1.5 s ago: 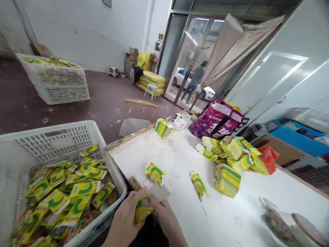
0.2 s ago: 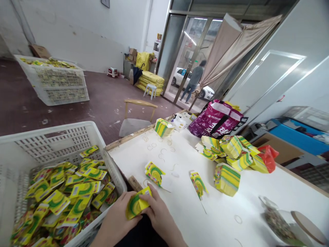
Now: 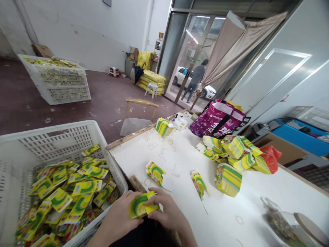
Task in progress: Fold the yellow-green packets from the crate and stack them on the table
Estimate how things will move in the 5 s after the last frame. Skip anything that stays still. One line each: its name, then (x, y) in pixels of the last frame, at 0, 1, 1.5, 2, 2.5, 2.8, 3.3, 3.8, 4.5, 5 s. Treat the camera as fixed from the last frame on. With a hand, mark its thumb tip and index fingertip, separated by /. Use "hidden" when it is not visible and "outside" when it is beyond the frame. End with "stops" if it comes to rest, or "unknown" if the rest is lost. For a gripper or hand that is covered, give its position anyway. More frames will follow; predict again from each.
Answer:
yellow-green cardboard packet: (142, 204) (80, 193) stops
yellow-green cardboard packet: (156, 172) (155, 171) (155, 170) (133, 197) (133, 199) (129, 201) (124, 201) (135, 195) (137, 206) (142, 210)
left hand: (137, 218)/(144, 200) (125, 190)/(121, 185) (132, 195)/(131, 189) (137, 194)/(138, 187) (134, 198)/(138, 186) (132, 200)/(135, 187) (113, 197)/(129, 186) (129, 192)/(130, 187) (145, 216)/(143, 193) (141, 216)/(145, 196)
right hand: (145, 218)/(143, 206) (159, 181)/(162, 177) (160, 181)/(161, 176) (143, 204)/(145, 201) (142, 206)/(147, 204) (137, 211)/(144, 205) (129, 219)/(138, 210) (139, 204)/(142, 199) (144, 201)/(149, 181) (144, 205)/(143, 185)

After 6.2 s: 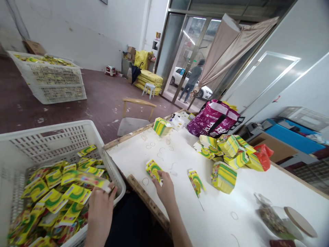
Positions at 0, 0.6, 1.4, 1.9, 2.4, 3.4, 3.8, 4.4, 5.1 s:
yellow-green cardboard packet: (94, 181) (70, 194) stops
yellow-green cardboard packet: (154, 171) (154, 169) (126, 197) (125, 198) (116, 199) (133, 200) (140, 204) (139, 209) (140, 201)
left hand: (106, 187)/(105, 186) (123, 192)/(120, 186) (128, 191)/(131, 182) (125, 193)/(129, 184) (114, 188)/(121, 186) (134, 209)/(125, 178) (145, 215)/(141, 191) (137, 216)/(144, 190) (135, 210)/(138, 192)
right hand: (153, 180)/(155, 173) (157, 180)/(158, 175) (139, 204)/(142, 195) (133, 208)/(144, 198) (122, 230)/(130, 213) (143, 198)/(137, 203) (147, 194)/(153, 177) (146, 201)/(141, 183) (146, 199)/(140, 186)

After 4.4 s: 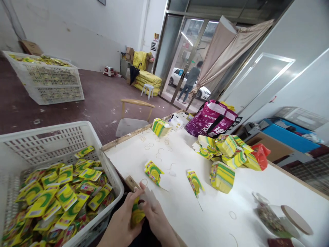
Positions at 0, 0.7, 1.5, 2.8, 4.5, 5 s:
yellow-green cardboard packet: (137, 211) (138, 203) (82, 187) (60, 204) stops
yellow-green cardboard packet: (153, 172) (153, 172) (153, 172) (155, 172) (117, 203) (134, 192)
left hand: (135, 218)/(142, 192) (133, 212)/(136, 194) (96, 191)/(103, 187) (123, 200)/(121, 196) (115, 198)/(120, 195) (122, 201)/(118, 183)
right hand: (144, 203)/(139, 185) (144, 201)/(138, 187) (154, 178)/(155, 174) (162, 176)/(161, 174) (119, 227)/(128, 206) (148, 195)/(145, 194)

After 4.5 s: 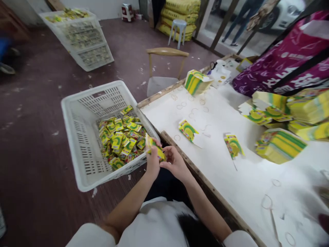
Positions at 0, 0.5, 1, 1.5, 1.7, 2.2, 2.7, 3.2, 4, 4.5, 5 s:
yellow-green cardboard packet: (155, 148) (169, 142) (169, 155) (171, 158) (171, 154) (168, 156) (136, 131) hidden hidden hidden hidden
yellow-green cardboard packet: (188, 130) (188, 130) (188, 130) (188, 130) (188, 130) (188, 130) (189, 129) (188, 129) (153, 148) (168, 144) (167, 154)
left hand: (152, 144)/(156, 143) (159, 148)/(154, 134) (178, 166)/(168, 141) (172, 163)/(174, 150) (171, 164)/(170, 144) (169, 165)/(168, 150) (142, 140)/(141, 139) (159, 145)/(157, 141) (147, 142)/(155, 143) (154, 144)/(157, 138) (173, 160)/(165, 143)
right hand: (158, 163)/(163, 151) (180, 147)/(177, 146) (179, 147)/(175, 138) (172, 150)/(166, 142) (169, 156)/(167, 140) (174, 161)/(168, 154) (188, 136)/(190, 133) (189, 138)/(192, 136) (158, 166)/(163, 157) (180, 148)/(178, 148) (177, 148)/(184, 134)

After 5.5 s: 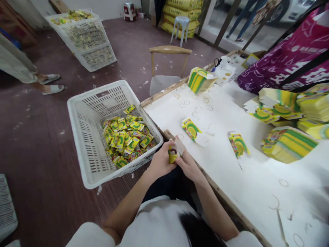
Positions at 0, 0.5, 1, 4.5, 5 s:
yellow-green cardboard packet: (173, 154) (170, 155) (170, 152) (118, 139) (118, 139)
left hand: (175, 161)/(175, 145) (170, 165)/(170, 150) (170, 162)/(170, 148) (161, 147)/(159, 143) (161, 147)/(160, 144)
right hand: (173, 155)/(172, 138) (177, 160)/(171, 153) (175, 157)/(171, 152) unknown

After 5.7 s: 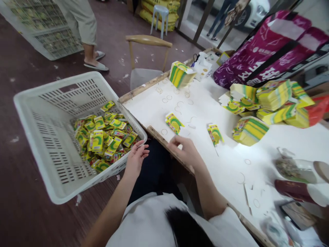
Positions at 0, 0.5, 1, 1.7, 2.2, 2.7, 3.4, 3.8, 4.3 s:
yellow-green cardboard packet: (174, 123) (174, 121) (175, 121) (174, 121) (142, 140) (131, 148) (142, 140) (147, 149) (151, 152)
left hand: (145, 145)/(143, 142) (146, 144)/(144, 140) (143, 147)/(141, 143) (144, 145)/(143, 142) (141, 142)/(145, 135) (123, 141)/(132, 141) (129, 139)/(133, 135) (155, 157)/(151, 139) (155, 157)/(152, 142)
right hand: (179, 133)/(179, 132) (175, 130)/(179, 128) (175, 130)/(179, 128) (175, 130)/(179, 126) (155, 144)/(158, 140) (134, 162)/(142, 149) (153, 143)/(149, 143) (153, 148)/(152, 134) (150, 144)/(146, 137)

